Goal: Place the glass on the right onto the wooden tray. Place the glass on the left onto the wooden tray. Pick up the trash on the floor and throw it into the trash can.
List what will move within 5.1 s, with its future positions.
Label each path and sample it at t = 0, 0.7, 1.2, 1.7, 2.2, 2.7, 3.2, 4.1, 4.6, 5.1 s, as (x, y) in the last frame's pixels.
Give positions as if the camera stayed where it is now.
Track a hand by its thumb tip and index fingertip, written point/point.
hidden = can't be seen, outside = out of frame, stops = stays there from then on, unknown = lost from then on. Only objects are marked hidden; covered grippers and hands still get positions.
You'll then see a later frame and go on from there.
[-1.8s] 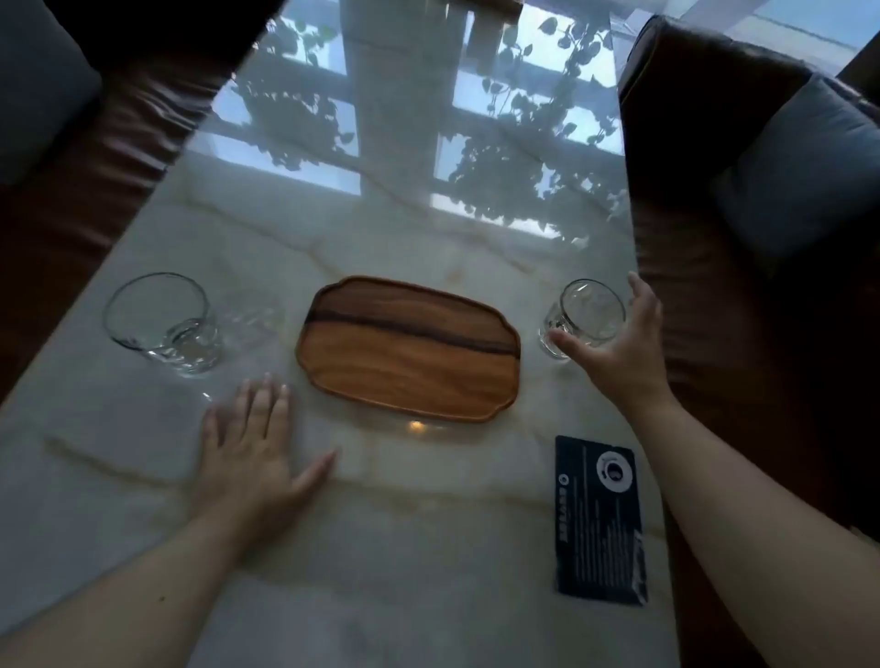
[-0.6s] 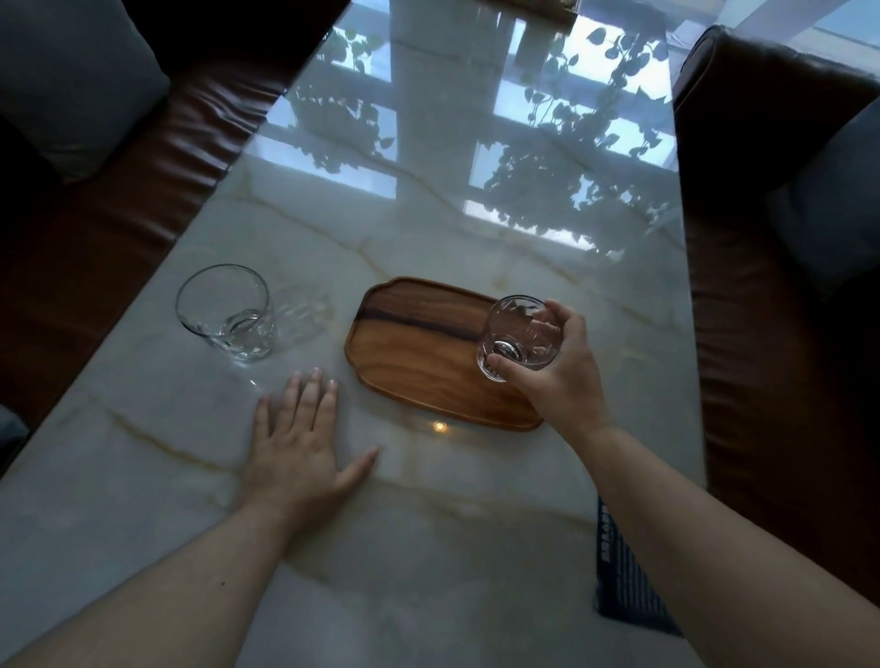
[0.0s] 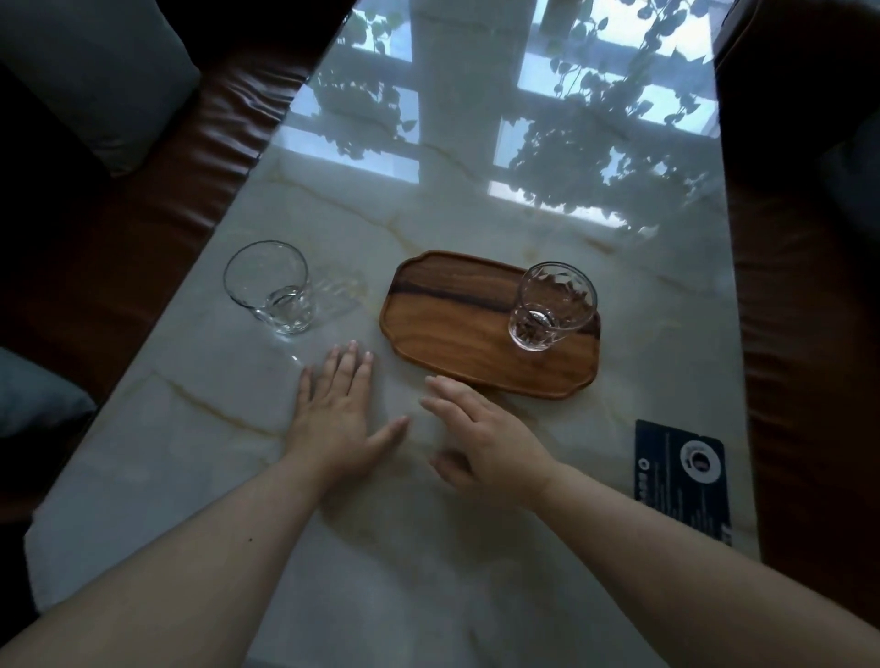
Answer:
clear faceted drinking glass: (271, 287) (271, 287) (347, 267) (444, 266) (439, 278) (439, 278) (439, 278) (439, 278) hidden hidden
left hand: (405, 413)/(366, 347) (312, 321)/(212, 247) (380, 297)/(324, 218) (471, 303)/(434, 220) (454, 333)/(415, 230) (273, 523)/(257, 402) outside outside outside (524, 645)/(546, 613)
right hand: (435, 454)/(428, 399) (411, 471)/(404, 402) (414, 471)/(405, 402) (415, 470)/(406, 401) (415, 473)/(405, 401) (393, 524)/(402, 416) outside outside outside outside/(553, 660)

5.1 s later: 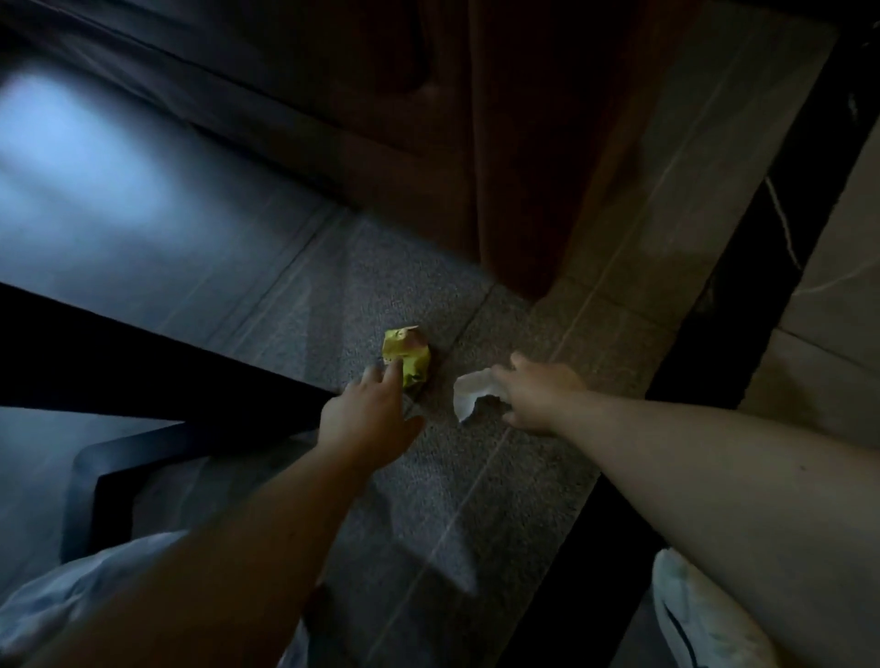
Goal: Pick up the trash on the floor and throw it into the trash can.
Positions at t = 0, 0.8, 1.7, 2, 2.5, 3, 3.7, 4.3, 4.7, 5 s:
crumpled yellow wrapper: (406, 354) (404, 360) (56, 640) outside outside hidden hidden hidden hidden hidden
wide white tissue piece: (476, 391) (474, 397) outside outside outside hidden hidden hidden hidden hidden
left hand: (426, 413)/(395, 352) (415, 400)/(422, 369) outside/(76, 658) outside outside outside outside outside outside outside
right hand: (503, 414)/(492, 369) (491, 390)/(485, 381) (125, 632)/(139, 611) outside/(31, 654) outside outside outside outside outside outside

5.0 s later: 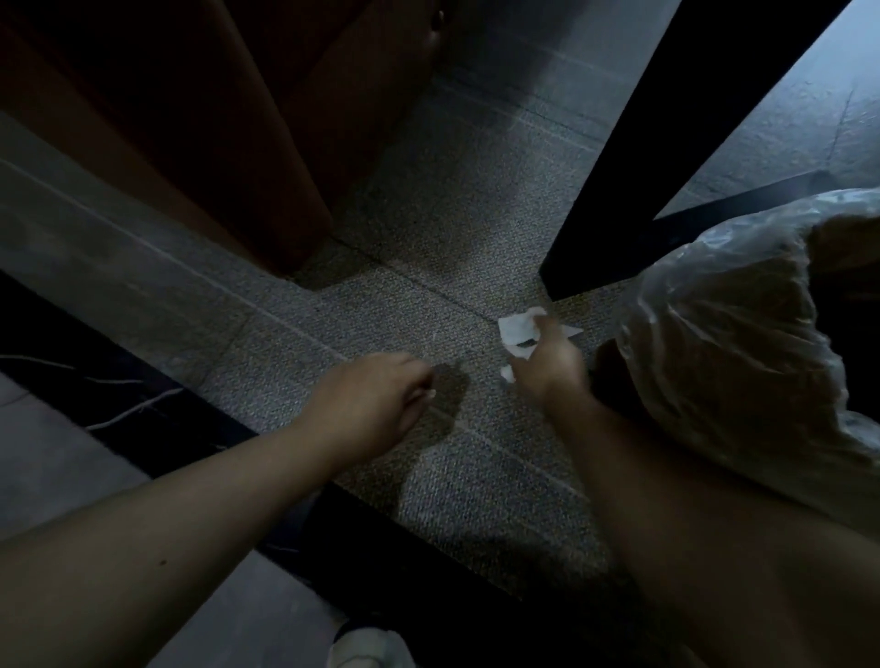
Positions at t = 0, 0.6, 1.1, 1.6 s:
bent white paper strip: (523, 326) (436, 442) outside hidden
small white paper scrap: (513, 361) (668, 364) outside hidden
thin white paper scrap: (428, 394) (364, 290) outside hidden
left hand: (436, 393)/(426, 388) (404, 328)/(396, 320) outside outside
right hand: (515, 353)/(531, 323) (465, 412)/(449, 394) outside outside

